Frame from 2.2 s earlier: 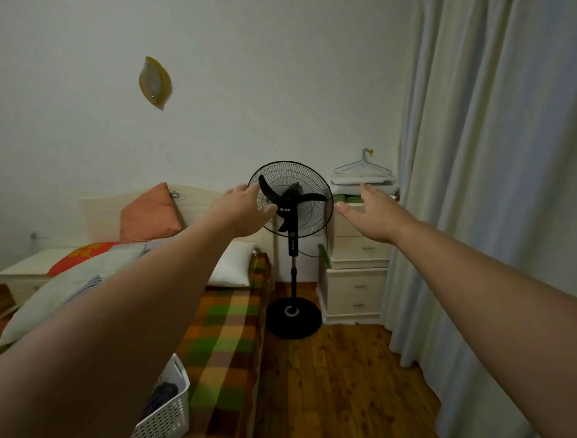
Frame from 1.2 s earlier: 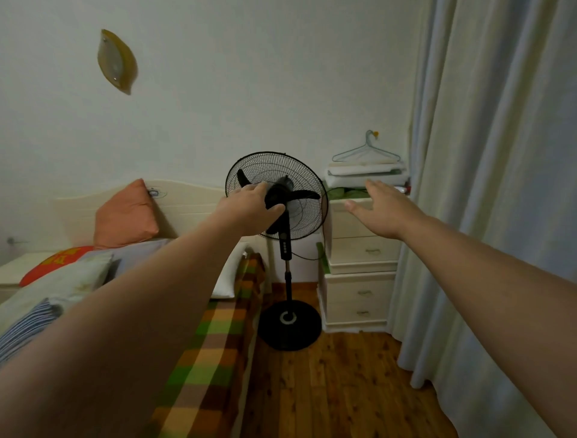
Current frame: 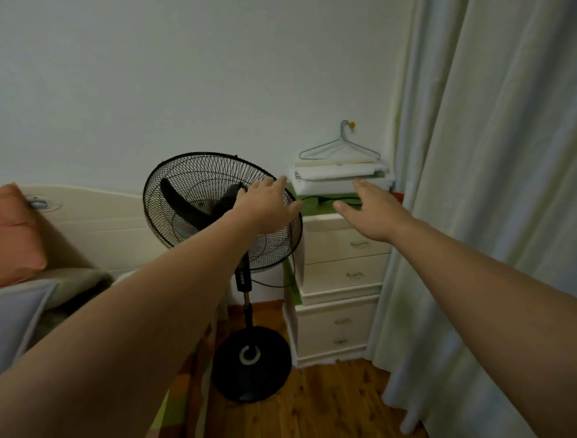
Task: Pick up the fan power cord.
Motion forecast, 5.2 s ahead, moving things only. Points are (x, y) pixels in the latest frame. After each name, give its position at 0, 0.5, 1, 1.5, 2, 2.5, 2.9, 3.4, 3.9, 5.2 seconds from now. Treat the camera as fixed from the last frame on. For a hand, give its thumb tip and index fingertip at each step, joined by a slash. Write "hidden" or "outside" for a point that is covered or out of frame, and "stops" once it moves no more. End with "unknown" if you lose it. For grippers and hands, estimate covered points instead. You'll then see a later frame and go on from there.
black power cord: (326, 199) (326, 199) (326, 199) (326, 199) (326, 199) (326, 196) (324, 197) (316, 187) (306, 180) (301, 179)
left hand: (301, 201)/(283, 173) (326, 200)/(312, 178) (349, 186)/(334, 173) (345, 197)/(333, 189) (334, 201)/(329, 196) (323, 197)/(320, 199) (321, 198)/(317, 202) (309, 193)/(310, 194) stops
right hand: (335, 202)/(355, 179) (345, 198)/(361, 180) (364, 183)/(373, 170) (348, 191)/(354, 181) (336, 199)/(338, 192) (329, 200)/(330, 199) (327, 200)/(325, 199) (330, 193)/(332, 179) (319, 193)/(313, 194) (307, 192)/(302, 196)

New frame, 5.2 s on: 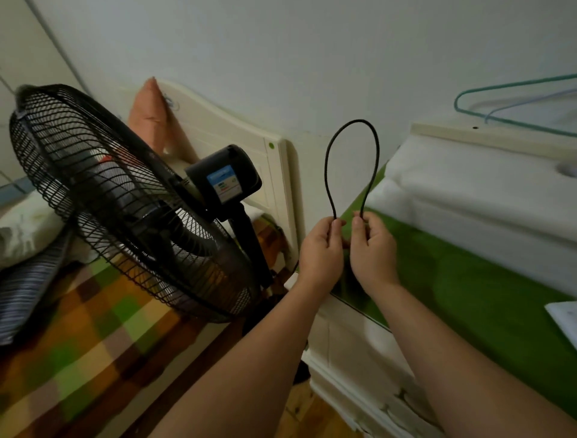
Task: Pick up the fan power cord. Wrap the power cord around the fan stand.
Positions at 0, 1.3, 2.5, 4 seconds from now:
black pedestal fan: (236, 226) (236, 226) (236, 226) (160, 272)
black power cord: (349, 181) (283, 198) (252, 212) (162, 284)
left hand: (337, 220)/(347, 226) (278, 220)/(289, 218) (256, 234)/(240, 238) (176, 277)/(176, 281)
right hand: (356, 216)/(349, 217) (284, 216)/(287, 231) (248, 220)/(242, 219) (148, 277)/(148, 267)

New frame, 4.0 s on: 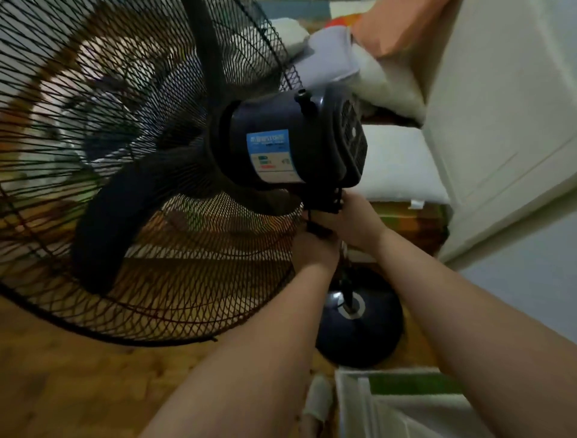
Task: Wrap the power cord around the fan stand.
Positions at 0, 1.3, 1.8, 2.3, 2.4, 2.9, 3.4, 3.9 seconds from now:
black pedestal fan: (317, 206) (182, 225) (154, 224) (159, 214) (152, 215) (136, 227) (131, 231) (128, 243)
black power cord: (311, 224) hidden hidden (166, 235) (159, 234) (143, 242) (147, 250) (141, 258)
right hand: (308, 214)/(313, 199) (180, 246)/(183, 218) (153, 243)/(165, 216) (198, 216)/(206, 213) (214, 223)/(224, 224) (179, 237)/(190, 246) (179, 234)/(187, 252) (212, 247)/(226, 272)

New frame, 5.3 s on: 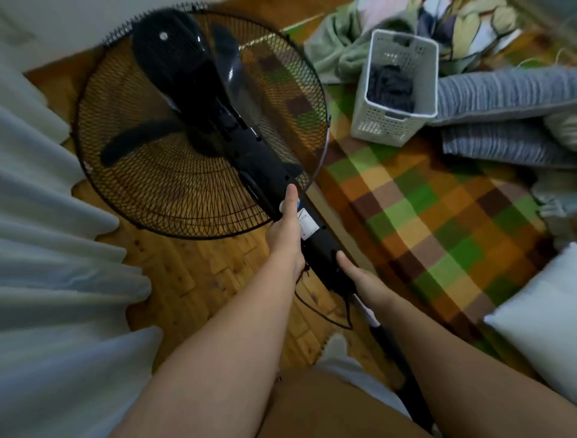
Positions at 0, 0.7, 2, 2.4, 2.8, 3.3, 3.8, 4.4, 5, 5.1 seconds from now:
black pedestal fan: (248, 158) (158, 91) outside outside outside outside outside outside outside outside
black power cord: (316, 309) (242, 255) (179, 105) (144, 69) (139, 34) outside outside outside outside outside
left hand: (294, 181)/(293, 214) (226, 129)/(228, 164) (155, 3)/(168, 53) outside/(133, 28) outside/(142, 0) outside outside outside outside outside
right hand: (336, 250)/(334, 269) (251, 173)/(261, 203) (172, 40)/(205, 83) (138, 13)/(161, 50) outside/(168, 32) outside outside outside outside outside

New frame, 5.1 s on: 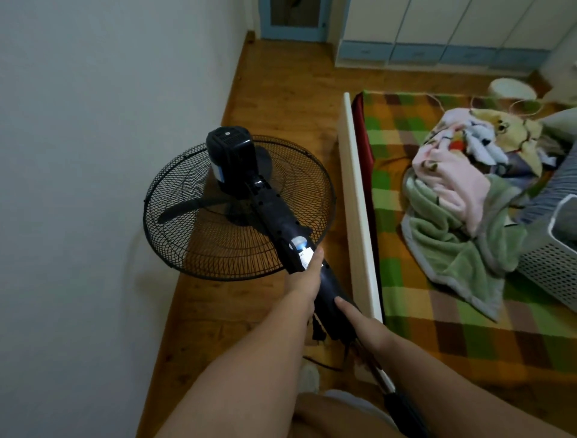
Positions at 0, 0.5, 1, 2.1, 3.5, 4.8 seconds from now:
black pedestal fan: (270, 210) (257, 151) (253, 118) (288, 49) (313, 7) outside
black power cord: (321, 365) (275, 278) (254, 222) (285, 125) (308, 55) (317, 16)
left hand: (323, 247)/(304, 270) (292, 182)/(281, 211) (278, 145)/(269, 174) (308, 67)/(299, 96) (327, 20)/(318, 46) outside/(336, 11)
right hand: (335, 296)/(336, 314) (293, 218)/(303, 250) (275, 176)/(281, 215) (305, 86)/(305, 120) (323, 33)/(317, 58) outside/(328, 14)

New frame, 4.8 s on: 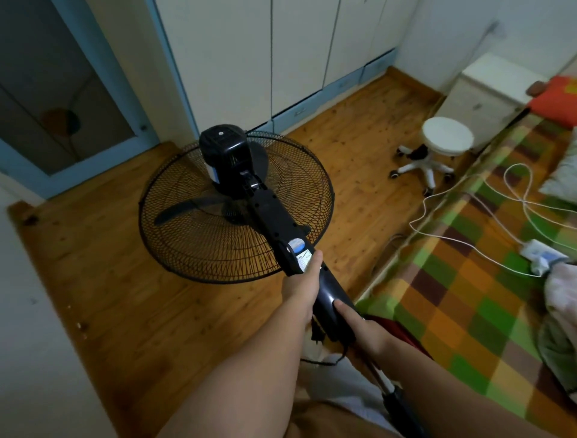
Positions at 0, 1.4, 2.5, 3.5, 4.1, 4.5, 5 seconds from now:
black pedestal fan: (265, 210) (331, 66) (377, 39) (407, 3) (426, 8) (438, 9) outside
black power cord: (319, 362) (325, 150) (351, 103) (366, 53) (388, 46) (410, 41) (423, 20)
left hand: (320, 252)/(309, 274) (352, 94)/(340, 119) (388, 62)/(373, 87) (408, 22)/(396, 44) (428, 23)/(413, 44) (443, 20)/(423, 42) (453, 2)/(441, 19)
right hand: (336, 299)/(333, 333) (348, 114)/(340, 146) (379, 76)/(365, 101) (396, 31)/(380, 54) (416, 34)/(401, 51) (433, 39)/(416, 51) (447, 20)/(442, 16)

